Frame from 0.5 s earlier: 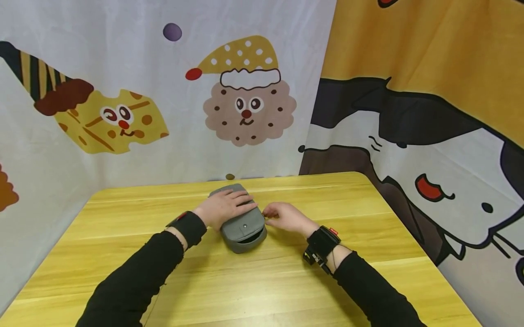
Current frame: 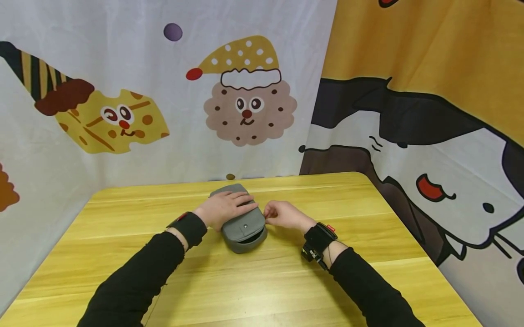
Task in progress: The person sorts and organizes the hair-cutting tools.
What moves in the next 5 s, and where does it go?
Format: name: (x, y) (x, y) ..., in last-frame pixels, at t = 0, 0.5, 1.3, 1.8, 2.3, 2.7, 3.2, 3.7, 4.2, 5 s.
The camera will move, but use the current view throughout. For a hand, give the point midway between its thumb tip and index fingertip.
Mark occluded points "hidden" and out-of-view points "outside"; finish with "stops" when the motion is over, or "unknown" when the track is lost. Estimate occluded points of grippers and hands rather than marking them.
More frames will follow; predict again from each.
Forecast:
right hand: (266, 220) (268, 219) (272, 220) (273, 224) (274, 228) (273, 231) (269, 236) (265, 240) (259, 245) (256, 247)

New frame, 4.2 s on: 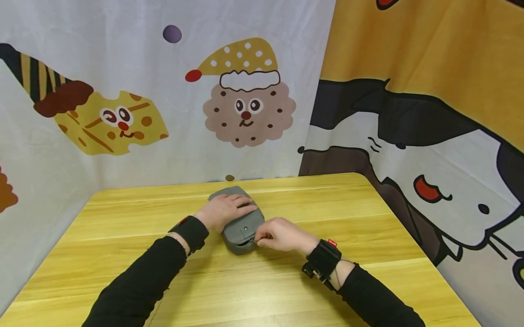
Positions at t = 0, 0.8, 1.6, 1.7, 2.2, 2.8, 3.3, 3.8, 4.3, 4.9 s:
right hand: (258, 246) (255, 248) (248, 254) (248, 254) (258, 232) (262, 225) (266, 216) (269, 208) (270, 199) (265, 198)

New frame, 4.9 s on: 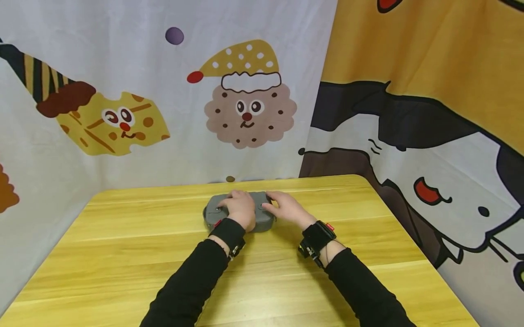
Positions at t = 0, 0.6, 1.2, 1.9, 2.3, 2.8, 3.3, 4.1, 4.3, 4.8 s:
left hand: (250, 209) (243, 216) (222, 216) (224, 217) (225, 215) (228, 215) (231, 215) (236, 216) (242, 213) (248, 210)
right hand: (265, 199) (265, 207) (266, 209) (267, 209) (267, 209) (269, 207) (271, 202) (272, 203) stops

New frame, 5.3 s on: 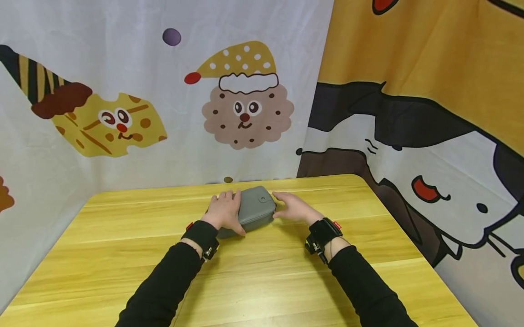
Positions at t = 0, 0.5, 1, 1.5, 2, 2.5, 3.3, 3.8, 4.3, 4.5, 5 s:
right hand: (274, 204) (271, 208) (274, 209) (278, 213) (280, 211) (279, 209) (283, 210) (281, 217) (279, 219) (278, 221) (274, 222)

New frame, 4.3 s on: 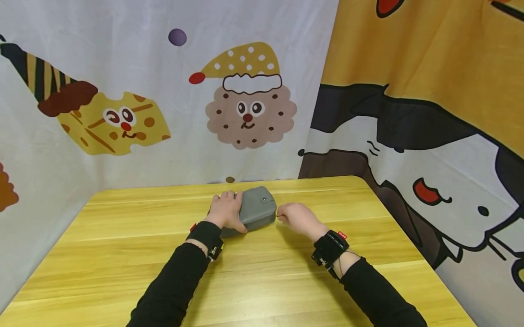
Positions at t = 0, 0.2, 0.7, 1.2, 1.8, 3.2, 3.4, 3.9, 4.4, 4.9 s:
right hand: (281, 220) (280, 221) (276, 222) (275, 222) (272, 222) (254, 231) (251, 232) (252, 232) (253, 210) (251, 208)

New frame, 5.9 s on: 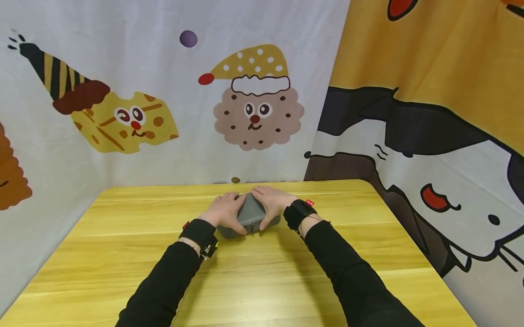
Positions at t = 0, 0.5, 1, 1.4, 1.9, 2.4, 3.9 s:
left hand: (248, 213) (241, 209) (236, 205) (234, 209) (240, 228) (245, 230) (242, 223)

